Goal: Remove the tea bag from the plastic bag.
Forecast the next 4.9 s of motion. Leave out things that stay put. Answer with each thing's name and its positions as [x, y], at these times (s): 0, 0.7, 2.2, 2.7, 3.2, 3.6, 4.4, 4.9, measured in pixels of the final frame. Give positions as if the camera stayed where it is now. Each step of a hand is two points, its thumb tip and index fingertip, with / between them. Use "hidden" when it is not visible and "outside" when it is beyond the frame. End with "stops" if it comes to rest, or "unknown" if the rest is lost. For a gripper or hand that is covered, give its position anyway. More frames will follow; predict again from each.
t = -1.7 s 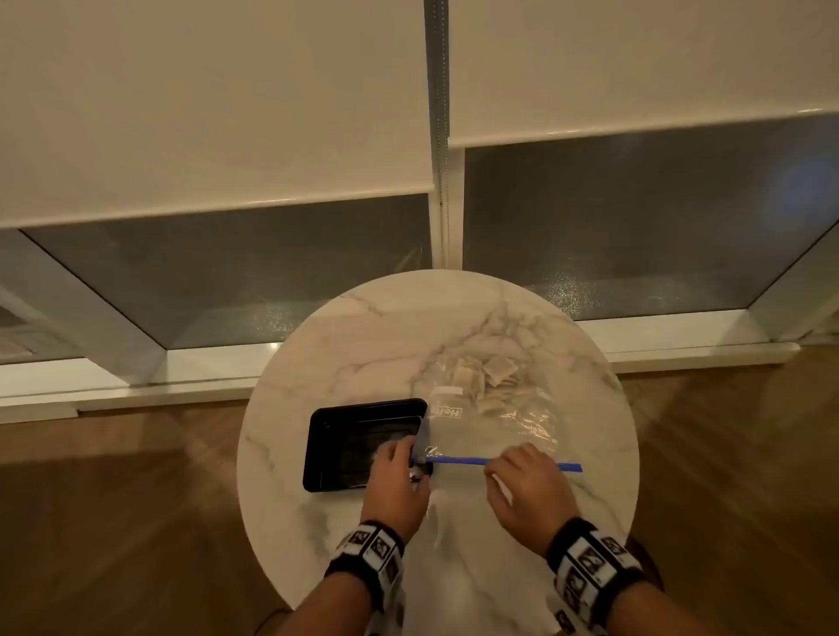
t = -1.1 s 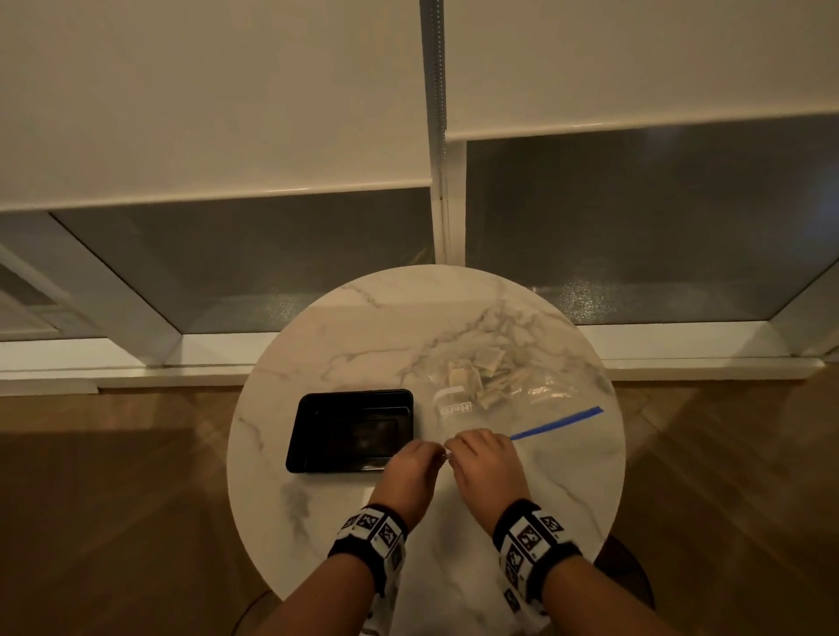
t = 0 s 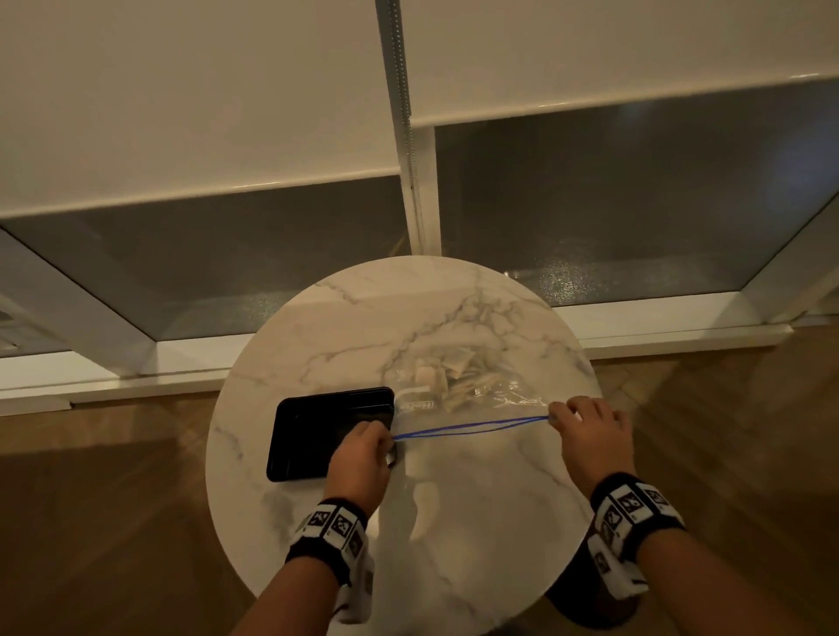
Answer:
clear zip bag with blue seal: [465, 391] [471, 409] [446, 371] [448, 376] [450, 381] [445, 377] [449, 387] [449, 387]
bunch of white tea bags: hidden hidden hidden hidden hidden hidden [458, 438] [373, 494]
left hand: [384, 449]/[388, 451] [440, 480]/[458, 477] [398, 445]/[419, 378] unknown
right hand: [568, 437]/[556, 423] [489, 497]/[475, 486] [443, 418]/[457, 389] unknown

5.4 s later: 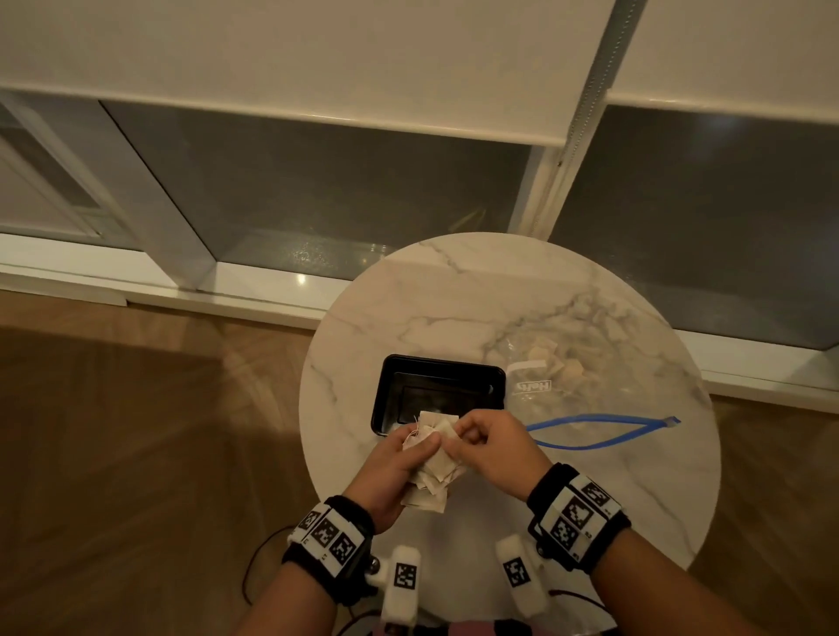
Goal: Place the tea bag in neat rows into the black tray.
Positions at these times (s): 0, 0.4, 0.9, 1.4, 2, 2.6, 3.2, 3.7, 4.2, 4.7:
bunch of white tea bags: [433, 459] [390, 436] [349, 417] [350, 410] [355, 406] [353, 401] [395, 412] [402, 413] [372, 415] [344, 409]
white tea bag: hidden [416, 417] [415, 386] [407, 380] [405, 376] stops
white tea bag: hidden hidden hidden hidden hidden hidden hidden [422, 403] [429, 393] [405, 388]
left hand: [438, 438]/[445, 433] [392, 409]/[405, 413] [344, 390]/[354, 394] [347, 392]/[352, 396] [354, 389]/[357, 392] [349, 383]/[354, 384] [403, 399]/[397, 391] [407, 407]/[400, 394] [380, 409]/[370, 396] [352, 403]/[341, 393]
right hand: [441, 442]/[450, 439] [427, 409]/[430, 410] [423, 385]/[422, 382] [416, 387]/[416, 381] [413, 382]/[414, 378] [413, 380]/[417, 377] [407, 391]/[410, 393] [433, 399]/[435, 399] [433, 394]/[432, 387] [414, 392]/[411, 387]

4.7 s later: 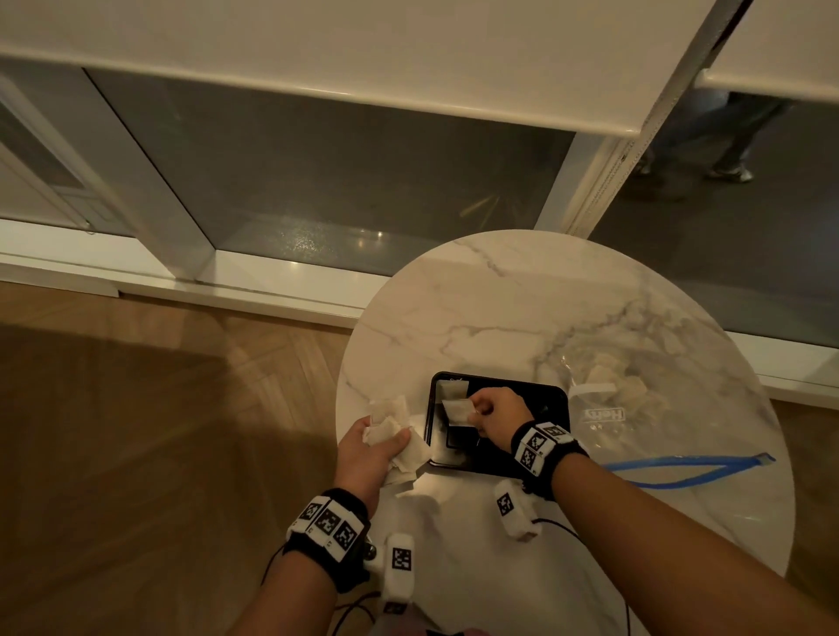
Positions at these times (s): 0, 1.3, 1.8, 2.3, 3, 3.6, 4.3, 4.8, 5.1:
bunch of white tea bags: [399, 441] [414, 433] stops
white tea bag: [459, 412] [451, 398] [447, 413] [445, 411] [449, 396] [449, 410] [444, 404] [448, 393] [448, 395]
left hand: [408, 435]/[393, 421] [423, 432]/[408, 418] stops
right hand: [470, 417]/[466, 411] [456, 410]/[464, 406] [455, 425]/[465, 412] [451, 422]/[456, 417] [457, 403]/[466, 401] [461, 407]/[473, 401] [455, 414]/[457, 412] [455, 399]/[464, 396] [456, 402]/[466, 398]

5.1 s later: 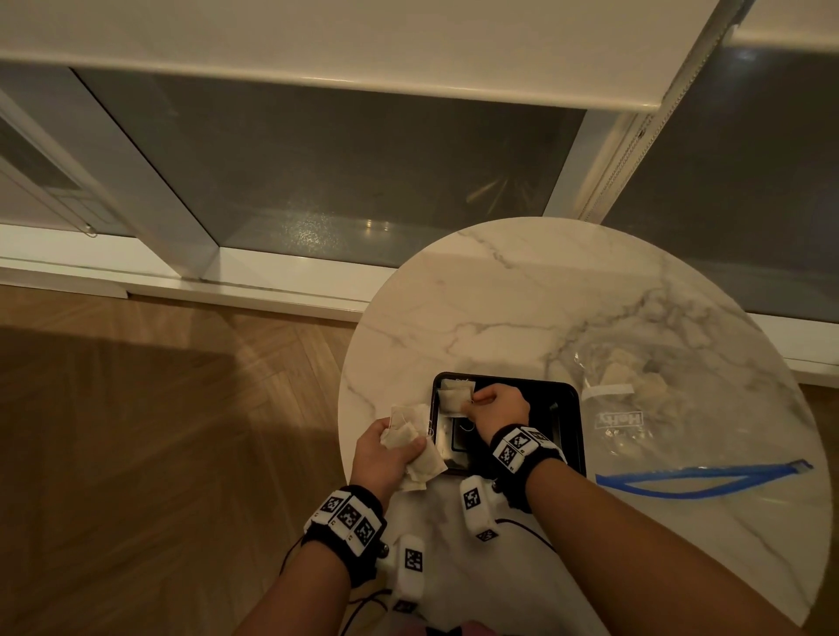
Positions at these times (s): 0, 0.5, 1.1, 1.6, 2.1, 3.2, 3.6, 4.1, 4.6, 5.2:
bunch of white tea bags: [413, 445] [411, 438] [412, 433] [413, 438] [415, 440] [420, 438] [419, 437] [410, 426] [407, 424] [400, 445]
white tea bag: hidden hidden [436, 434] [453, 416] [452, 424] [454, 411] stops
white tea bag: hidden hidden hidden hidden hidden hidden hidden [435, 433] [448, 431] [452, 424]
left hand: [424, 440]/[408, 425] [418, 432]/[407, 418] [429, 429]/[412, 416] [426, 442]/[410, 423] [426, 444]/[410, 426] [434, 444]/[416, 424] [434, 444]/[415, 424] [425, 427]/[411, 412] [423, 421]/[413, 411] [412, 433]/[401, 426]
right hand: [462, 406]/[472, 402] [444, 411]/[446, 417] [441, 436]/[451, 433] [463, 393]/[467, 394] [463, 399]/[464, 413] [461, 416]/[470, 415] [458, 414]/[468, 412] [440, 427]/[445, 429] [459, 433]/[464, 427] [459, 435]/[470, 428]

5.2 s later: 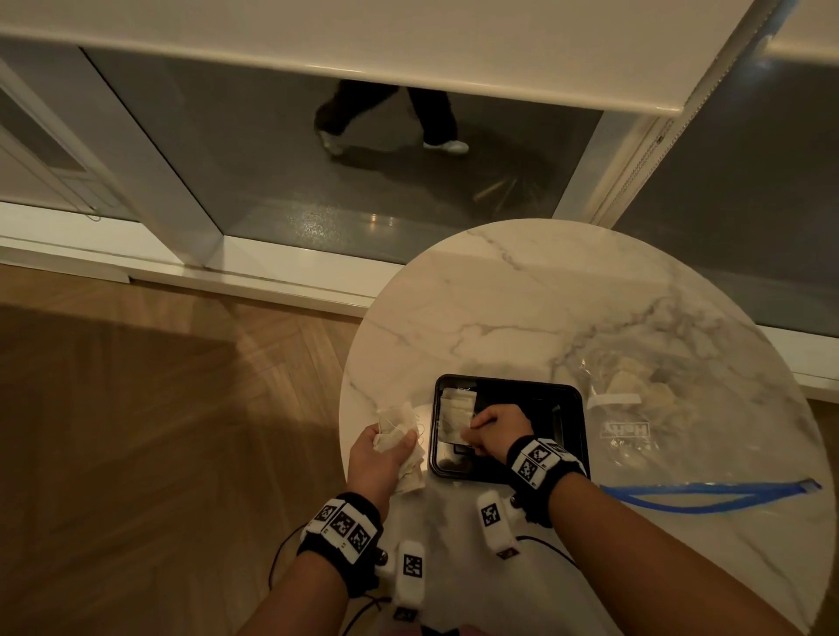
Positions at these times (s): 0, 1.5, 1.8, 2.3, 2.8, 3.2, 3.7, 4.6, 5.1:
bunch of white tea bags: [401, 446] [413, 435] [442, 449] [406, 462] [415, 462] [416, 460] [418, 454] stops
white tea bag: hidden hidden [453, 418] [467, 425] [457, 443] stops
left hand: [414, 433]/[403, 426] [417, 421]/[418, 417] [454, 440]/[454, 428] [411, 443]/[410, 434] [426, 447]/[426, 438] [423, 440]/[426, 433] [438, 446]/[431, 431] stops
right hand: [461, 437]/[472, 431] [477, 401]/[474, 405] [462, 415]/[464, 421] [480, 421]/[480, 427] [461, 437]/[465, 434] [466, 426]/[474, 424] [466, 419]/[473, 420] [463, 409]/[476, 406] [465, 424]/[473, 415]

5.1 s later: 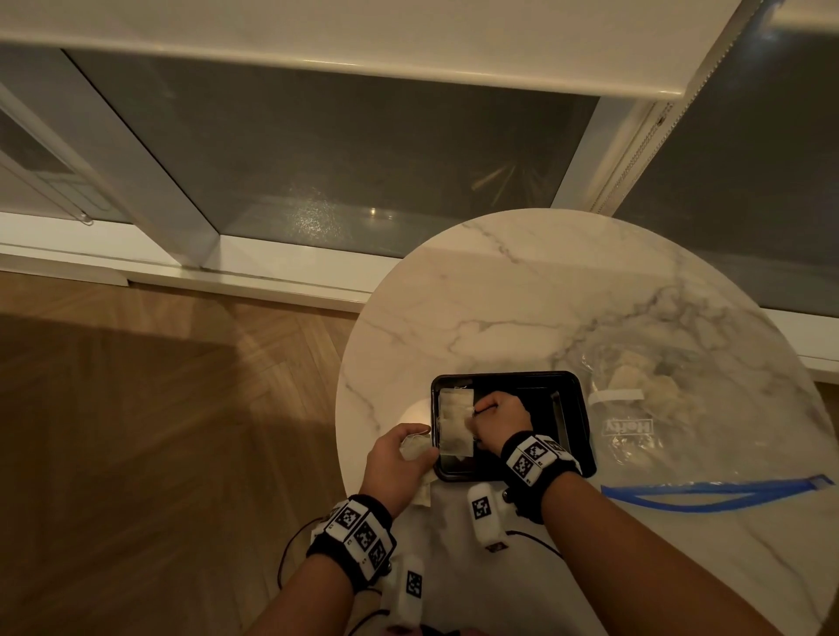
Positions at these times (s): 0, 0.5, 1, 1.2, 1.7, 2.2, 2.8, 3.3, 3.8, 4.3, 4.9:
bunch of white tea bags: [417, 452] [417, 453] [417, 454] [418, 454] [416, 453] [416, 454] [415, 454] [416, 455] [417, 456] [410, 454] [439, 443]
left hand: [436, 448]/[429, 431] [436, 449]/[429, 431] [439, 449]/[431, 432] [437, 448]/[430, 431] [439, 450]/[430, 432] [438, 449]/[429, 431] [438, 449]/[427, 432] [439, 451]/[429, 433] [438, 451]/[429, 434] [425, 442]/[420, 431] [438, 433]/[432, 406]
right hand: [464, 424]/[471, 415] [464, 410]/[468, 410] [467, 393]/[467, 396] [468, 396]/[472, 397] [464, 432]/[474, 421] [462, 427]/[471, 415] [464, 436]/[478, 409] [467, 429]/[479, 406] [469, 429]/[473, 410] [472, 416]/[480, 400] [461, 438]/[467, 437]

